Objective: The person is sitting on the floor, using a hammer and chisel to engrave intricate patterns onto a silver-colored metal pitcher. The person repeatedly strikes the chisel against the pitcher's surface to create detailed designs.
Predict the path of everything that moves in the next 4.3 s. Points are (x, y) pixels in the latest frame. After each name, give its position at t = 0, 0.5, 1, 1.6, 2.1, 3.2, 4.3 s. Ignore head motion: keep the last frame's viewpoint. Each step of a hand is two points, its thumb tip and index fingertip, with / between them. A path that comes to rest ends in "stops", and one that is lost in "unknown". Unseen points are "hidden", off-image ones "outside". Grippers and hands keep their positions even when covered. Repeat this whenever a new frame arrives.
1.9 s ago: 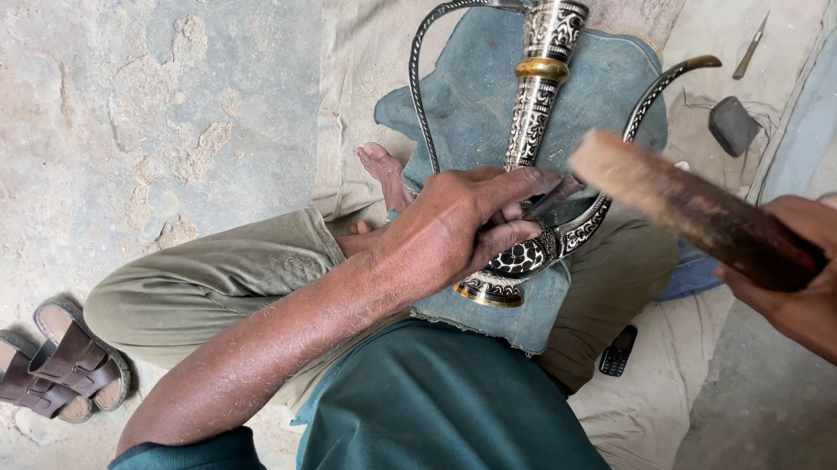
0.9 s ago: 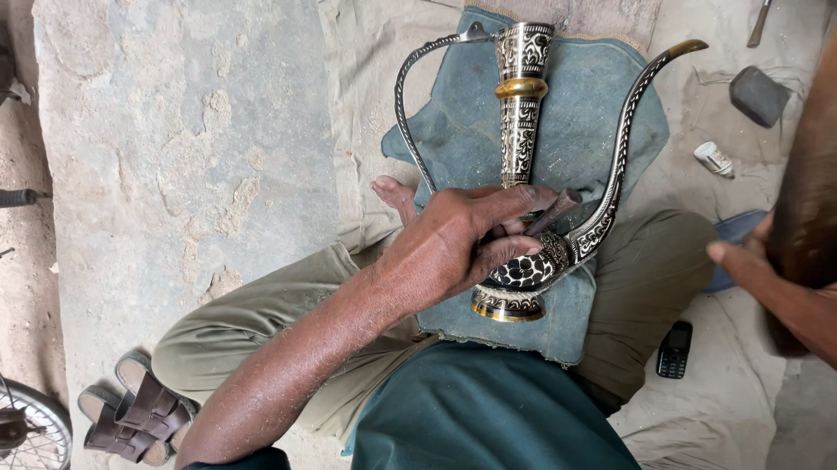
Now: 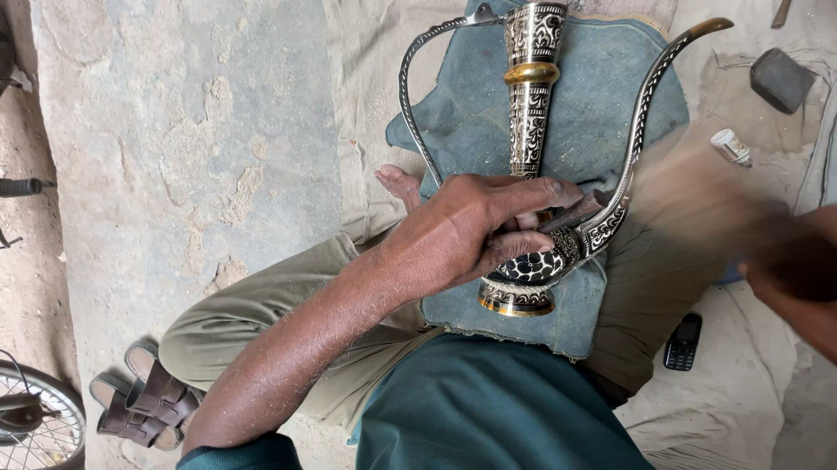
metal chisel: (573, 215) (579, 211) (561, 197) (588, 209) (537, 186) (565, 228) (543, 212)
wooden stick mallet: (732, 215) (789, 311) (747, 345) (795, 284) (741, 320) hidden (722, 244)
left hand: (550, 247)/(576, 187) (553, 241)/(585, 188) (550, 239)/(564, 178) (562, 243)/(594, 189) (526, 232)/(537, 177) (548, 260)/(571, 207) (540, 246)/(546, 211)
right hand: (737, 259)/(764, 254) (762, 263)/(776, 256) (674, 323)/(700, 312) (779, 256)/(796, 255) (672, 306)/(730, 289) (776, 250)/(793, 252) (586, 270)/(608, 256)

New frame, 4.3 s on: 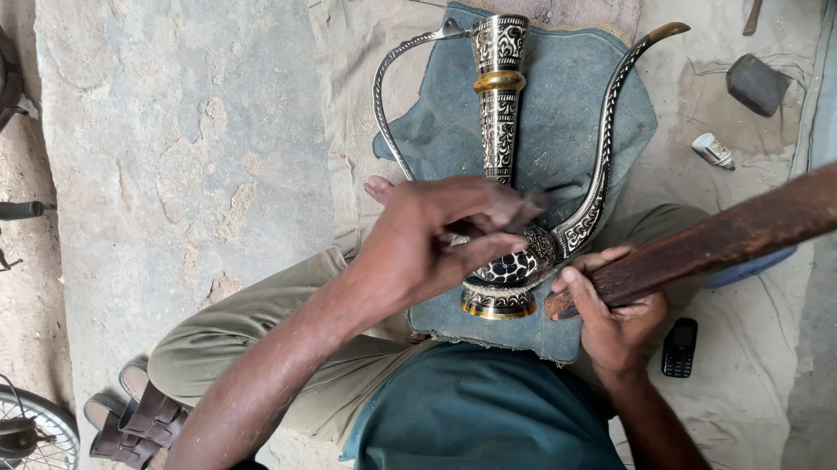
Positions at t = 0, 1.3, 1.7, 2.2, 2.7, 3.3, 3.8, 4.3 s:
metal chisel: (521, 217) (521, 191) (516, 199) (508, 183) (560, 204) (567, 203) (576, 207) (582, 200)
wooden stick mallet: (706, 245) (645, 147) (633, 86) (720, 101) (805, 116) (774, 183) (764, 213) (749, 262)
left hand: (519, 250)/(524, 216) (526, 232)/(514, 187) (520, 240)/(508, 197) (527, 222)/(522, 181) (551, 247)/(568, 180) (558, 244)/(577, 181) (556, 243)/(584, 177) (564, 239)/(597, 181)
right hand: (575, 276)/(596, 262) (690, 147)/(706, 149) (675, 122)/(688, 113) (726, 164)/(719, 158) (762, 252)/(764, 276) (770, 271)/(776, 271) (792, 288)/(803, 272) (662, 264)/(695, 239)

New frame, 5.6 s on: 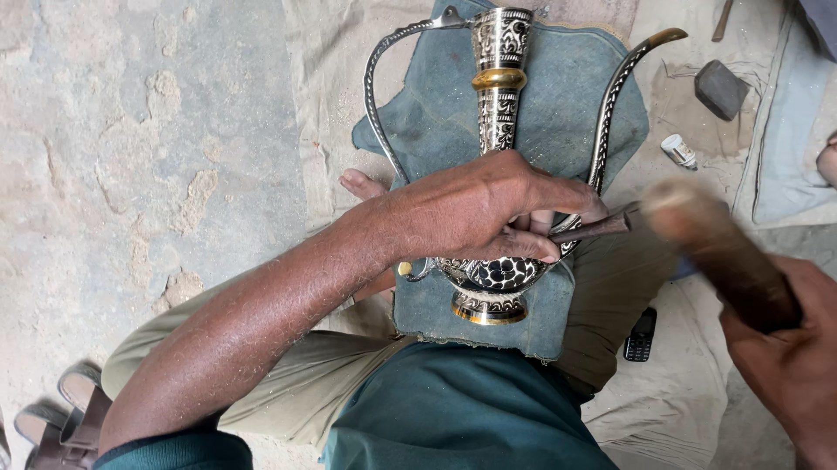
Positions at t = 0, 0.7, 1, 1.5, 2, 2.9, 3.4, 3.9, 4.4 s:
metal chisel: (587, 230) (593, 243) (593, 247) (598, 254) (599, 264) (591, 235) (597, 243) (600, 254) (603, 259)
wooden stick mallet: (719, 255) (788, 300) (720, 273) (783, 314) (702, 300) (736, 251) (774, 304) (700, 279) (773, 323)
left hand: (552, 263)/(606, 213) (560, 271)/(615, 227) (566, 275)/(621, 232) (567, 274)/(625, 239) (562, 282)/(618, 254) (570, 269)/(626, 215) (573, 273)/(618, 231) (569, 277)/(626, 237) (572, 281)/(630, 245)
right hand: (723, 305)/(741, 277) (726, 280)/(739, 273) (734, 297)/(748, 281) (734, 311)/(751, 314) (697, 328)/(719, 316) (696, 303)/(703, 294) (699, 299)/(719, 298) (700, 298)/(720, 296) (712, 303)/(727, 305)

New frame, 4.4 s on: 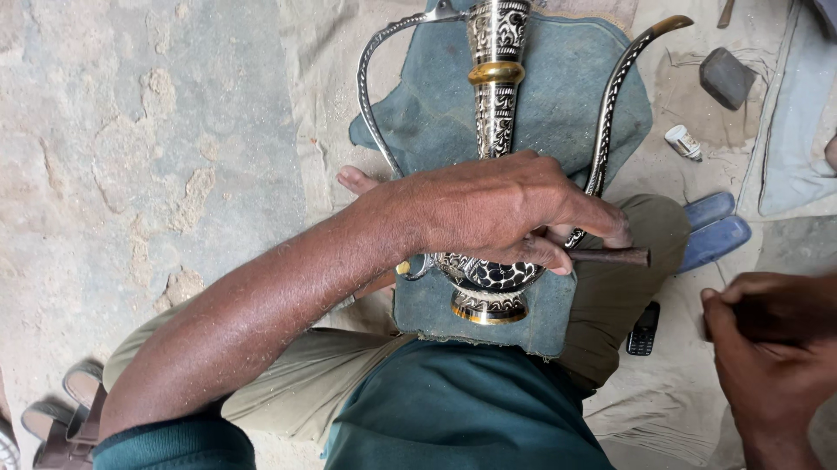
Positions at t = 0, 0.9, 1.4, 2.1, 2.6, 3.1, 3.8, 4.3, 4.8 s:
metal chisel: (604, 256) (600, 274) (561, 177) (565, 211) (571, 190) (538, 195) (486, 203) (469, 221) (468, 219)
wooden stick mallet: (778, 317) (762, 333) (732, 374) (701, 188) hidden hidden (690, 189) (747, 49) (566, 173)
left hand: (573, 278)/(632, 240) (563, 290)/(627, 263) (554, 219)/(581, 161) (548, 239)/(568, 185) (556, 241)/(568, 184) (561, 367)/(563, 334) (487, 248)/(484, 196) (484, 243)/(464, 201) (483, 242)/(460, 195)
right hand: (716, 297)/(732, 299) (714, 317)/(739, 320) (634, 321)/(677, 311) (714, 247)/(737, 231) unknown

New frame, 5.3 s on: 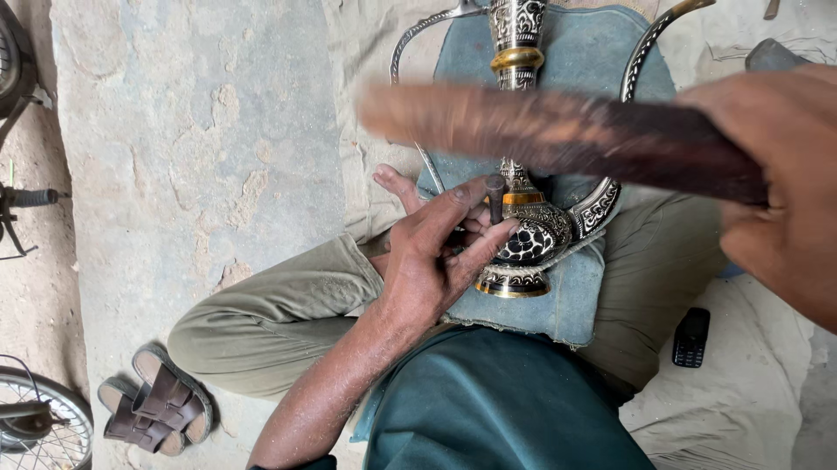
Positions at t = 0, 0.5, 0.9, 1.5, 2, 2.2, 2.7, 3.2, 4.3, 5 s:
metal chisel: (496, 202) (501, 206) (506, 209) (512, 214) (513, 209) (536, 175) (552, 178) (562, 189) (579, 205) (589, 204)
wooden stick mallet: (569, 134) (635, 90) (664, 105) (593, 176) (608, 141) (788, 260) (777, 105) (702, 200) (734, 205) (785, 302)
left hand: (507, 235)/(492, 191) (509, 242)/(498, 183) (508, 244)/(500, 186) (515, 244)/(516, 193) (518, 240)/(519, 187) (533, 220)/(541, 155) (544, 219)/(560, 156) (551, 225)/(579, 162) (555, 237)/(600, 181) (568, 236)/(615, 181)
right hand: (727, 186)/(686, 132) (700, 193)/(689, 139) (713, 217)/(690, 171) (708, 228)/(683, 186) (710, 236)/(709, 195) (738, 213)/(747, 183) (750, 229)/(757, 207) (754, 248)/(762, 231) (759, 267)/(766, 259) (772, 259)/(779, 257)

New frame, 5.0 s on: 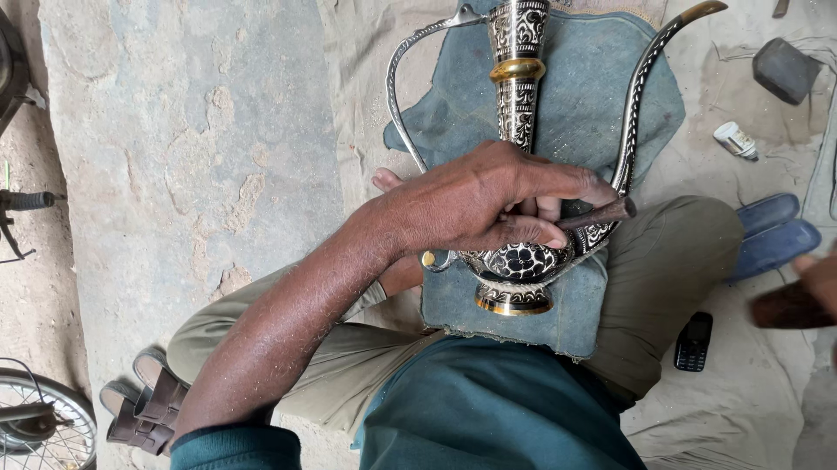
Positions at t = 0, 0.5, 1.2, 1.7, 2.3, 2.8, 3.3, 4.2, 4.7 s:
metal chisel: (592, 217) (592, 218) (598, 234) (510, 187) (511, 209) (547, 215) (544, 219) (481, 231) (500, 226)
wooden stick mallet: (791, 307) (800, 249) (806, 316) (835, 280) outside outside (789, 149) outside (633, 167)
left hand: (570, 249)/(620, 194) (565, 251)/(614, 199) (567, 260)/(613, 216) (517, 228)/(505, 180) (528, 241)/(510, 194) (534, 251)/(544, 195) (534, 258)/(542, 206) (516, 248)/(489, 213) (515, 254)/(487, 212)
right hand: (778, 263)/(785, 260) (730, 306)/(744, 303) (740, 303)/(767, 304) (807, 220)/(818, 205) (836, 181)/outside outside outside (822, 191)/(829, 134) (751, 206)/(729, 132)

